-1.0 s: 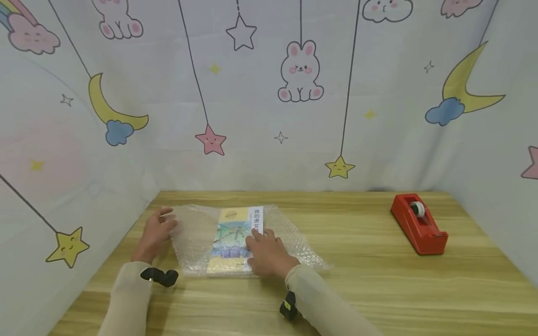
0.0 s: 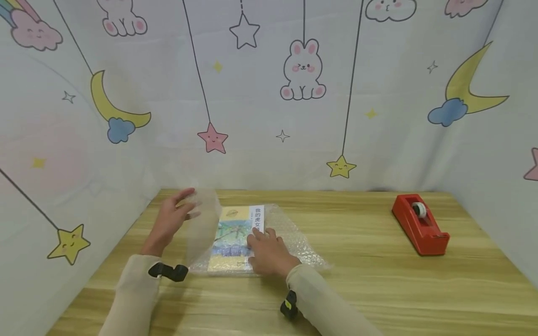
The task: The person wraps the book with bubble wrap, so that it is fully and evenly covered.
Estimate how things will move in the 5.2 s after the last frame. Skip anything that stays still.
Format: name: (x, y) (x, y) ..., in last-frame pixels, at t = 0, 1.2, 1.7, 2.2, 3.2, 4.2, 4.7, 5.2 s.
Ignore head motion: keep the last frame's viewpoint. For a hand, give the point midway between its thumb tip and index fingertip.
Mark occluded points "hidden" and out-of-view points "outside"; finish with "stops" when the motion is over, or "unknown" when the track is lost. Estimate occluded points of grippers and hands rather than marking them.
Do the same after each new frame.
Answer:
clear bubble wrap sheet: (248, 237) (261, 238) stops
left hand: (192, 194) (245, 207) (254, 217) (241, 223) (239, 231) stops
right hand: (245, 252) (245, 251) (244, 248) (245, 252) (248, 254) (277, 258) (301, 261) (314, 264)

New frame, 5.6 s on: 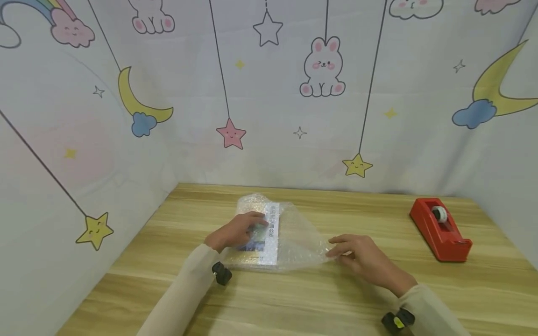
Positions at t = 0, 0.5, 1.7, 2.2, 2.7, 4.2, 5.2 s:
clear bubble wrap sheet: (273, 237) (270, 236) (258, 235) stops
right hand: (326, 256) (314, 247) (264, 231) (242, 242) (237, 249) (238, 267) (305, 247)

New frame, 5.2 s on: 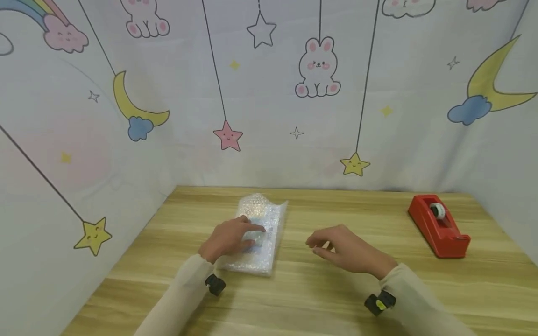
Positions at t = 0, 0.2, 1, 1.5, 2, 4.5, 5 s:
piece of clear tape: hidden hidden hidden hidden (454, 230) (460, 247) (462, 248)
right hand: (304, 247) (329, 237) (427, 220) (452, 229) (451, 229) (461, 253) (467, 251)

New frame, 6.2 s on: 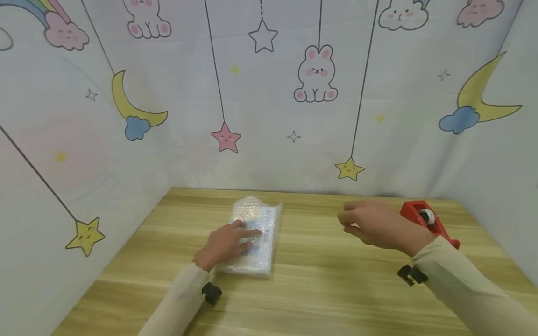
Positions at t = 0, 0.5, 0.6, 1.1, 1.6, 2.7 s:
piece of clear tape: (342, 224) (287, 220) (281, 219) (262, 219) (253, 225) (258, 228)
right hand: (342, 231) (286, 225) (279, 223) (260, 221) (250, 224) (255, 227)

